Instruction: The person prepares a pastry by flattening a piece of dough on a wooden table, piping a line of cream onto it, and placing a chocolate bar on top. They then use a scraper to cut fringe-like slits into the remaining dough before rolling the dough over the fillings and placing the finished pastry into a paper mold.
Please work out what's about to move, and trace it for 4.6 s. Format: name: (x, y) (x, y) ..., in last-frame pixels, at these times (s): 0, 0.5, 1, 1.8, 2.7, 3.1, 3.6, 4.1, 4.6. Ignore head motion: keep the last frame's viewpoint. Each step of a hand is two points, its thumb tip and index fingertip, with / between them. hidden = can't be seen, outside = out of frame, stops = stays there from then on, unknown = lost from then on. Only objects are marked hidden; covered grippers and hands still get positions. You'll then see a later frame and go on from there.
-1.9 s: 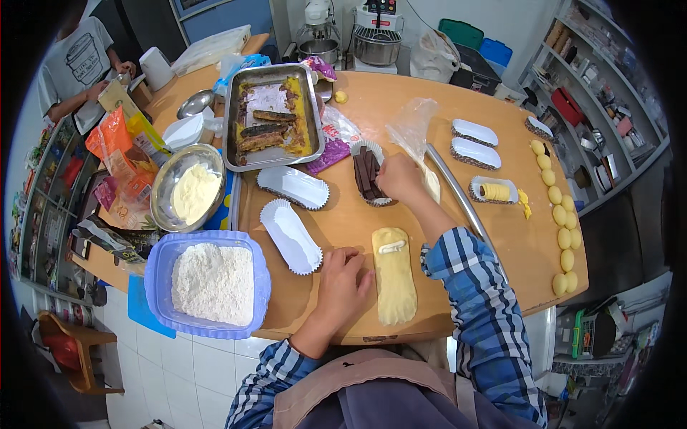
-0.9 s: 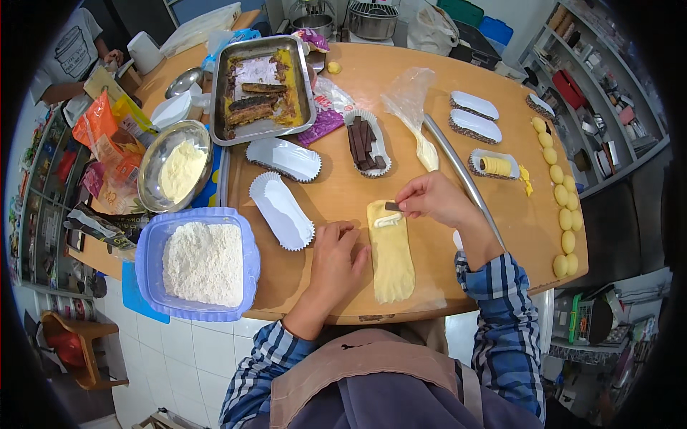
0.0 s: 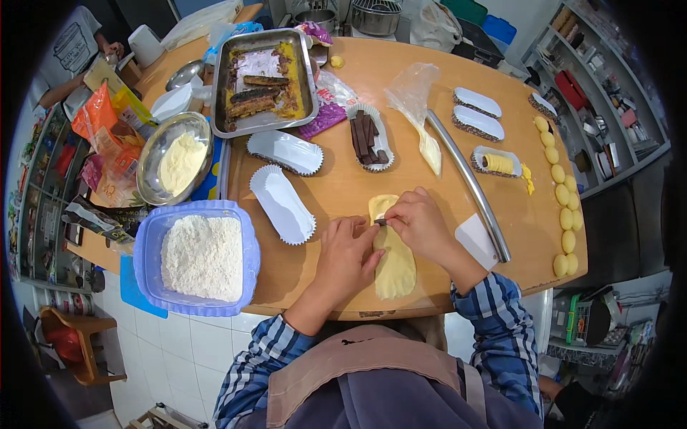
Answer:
small dark chocolate piece: (382, 157) (384, 154) (386, 147) (400, 218) stops
right hand: (391, 223)/(388, 220) (387, 160)/(387, 150) (399, 148)/(399, 148) (411, 218)/(409, 212) (409, 225)/(410, 219) (409, 223)/(404, 220) (407, 220)/(404, 217) (383, 161)/(384, 154) (391, 161)/(392, 157)

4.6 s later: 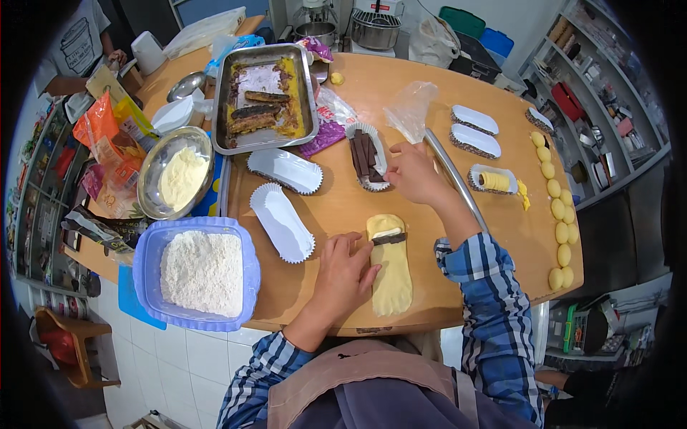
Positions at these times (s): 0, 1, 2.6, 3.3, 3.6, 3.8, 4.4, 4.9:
dark chocolate stick: (377, 177) (388, 244) stops
browned cooked banana slice: (267, 98) (267, 98) (269, 96) (277, 103) (272, 104) (267, 101) (267, 85) (299, 98)
right hand: (389, 180)/(390, 175) (399, 246)/(400, 240) (298, 104)/(299, 96) (294, 95)/(301, 89) (279, 104)/(289, 95) (264, 110)/(272, 101) (269, 93)/(281, 86) (291, 96)/(302, 82)

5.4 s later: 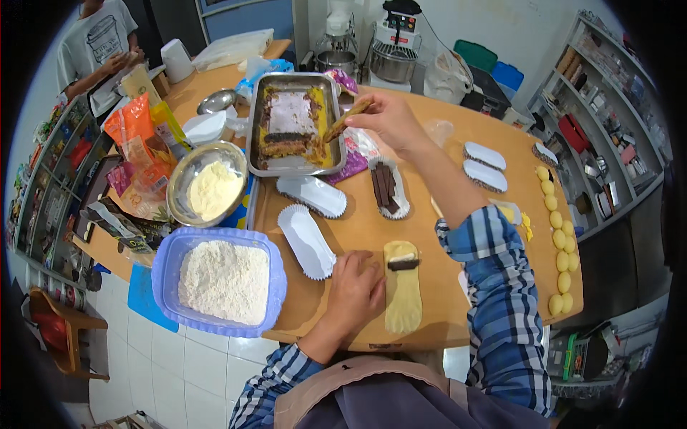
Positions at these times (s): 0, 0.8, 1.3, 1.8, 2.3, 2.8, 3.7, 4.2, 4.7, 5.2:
browned cooked banana slice: (347, 120) (408, 260) (406, 261) stops
white plastic dough scraper: (464, 283) (464, 283) (464, 283) (464, 283) (464, 283) (465, 300) (412, 327) (385, 317) stops
left hand: (380, 283)/(377, 268) (377, 278)/(377, 262) (379, 275)/(377, 257) (379, 275)/(377, 257) (375, 278)/(381, 259) (377, 286)/(385, 268) (375, 339)/(380, 323) stops
right hand: (347, 124)/(350, 113) (412, 268)/(417, 252) (416, 271)/(418, 251) (419, 271)/(420, 256) (454, 259)/(460, 242) (452, 320)/(469, 298) (426, 319)/(439, 292) (406, 313)/(423, 275) (395, 325)/(416, 277) (393, 328)/(414, 281)

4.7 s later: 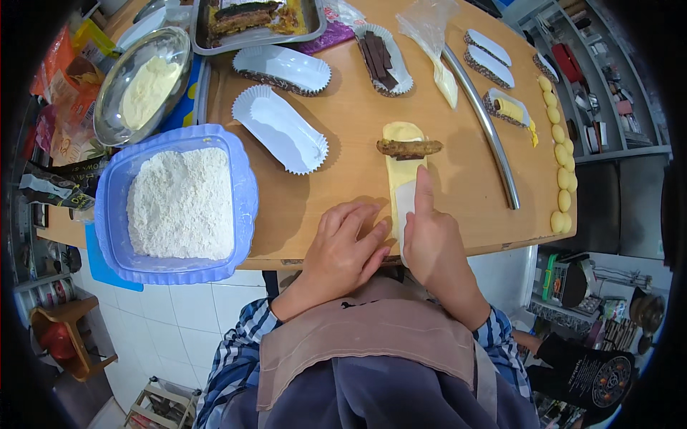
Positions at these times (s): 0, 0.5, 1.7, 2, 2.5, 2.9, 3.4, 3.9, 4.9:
white plastic dough scraper: (408, 217) (409, 219) (420, 222) (415, 222) (432, 226) (429, 223) (418, 218) (423, 221) (427, 222)
right hand: (402, 231)/(428, 169) (400, 234)/(425, 174) (410, 229)/(438, 173) (406, 225)/(432, 171) (422, 223)/(449, 173) (421, 225)/(447, 172) (413, 222)/(434, 172) (413, 224)/(434, 173) (419, 227)/(444, 173)

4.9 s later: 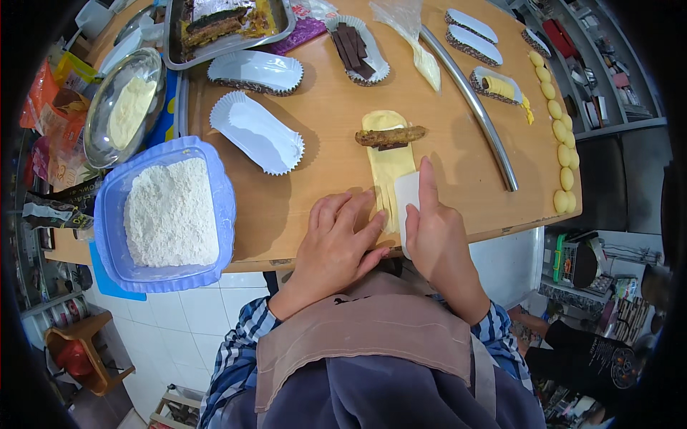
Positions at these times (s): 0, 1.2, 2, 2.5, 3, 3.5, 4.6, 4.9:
white plastic dough scraper: (407, 213) (429, 220) (411, 211) (413, 216) (428, 212) (419, 209) (430, 212) (424, 210)
right hand: (410, 218)/(432, 160) (433, 219)/(459, 164) (417, 211)/(432, 159) (421, 219)/(434, 168) (433, 213)/(456, 161) (425, 215)/(439, 160) (435, 210)/(453, 160) (430, 212)/(445, 160)

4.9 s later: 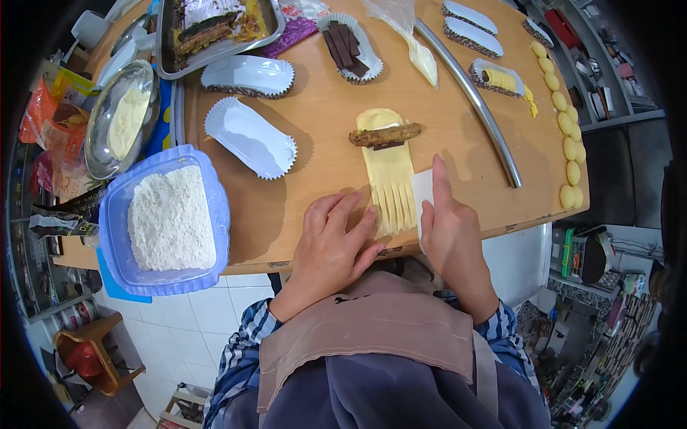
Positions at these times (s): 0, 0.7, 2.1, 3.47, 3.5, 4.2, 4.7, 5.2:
white plastic dough scraper: (423, 208) (432, 209) (545, 204) stops
right hand: (428, 211)/(442, 157) (429, 213)/(442, 161) (392, 109)/(385, 103) (388, 110)/(382, 106) (389, 111)/(382, 107) (398, 141)/(386, 117) (402, 138)/(395, 120) (409, 152)/(404, 144)

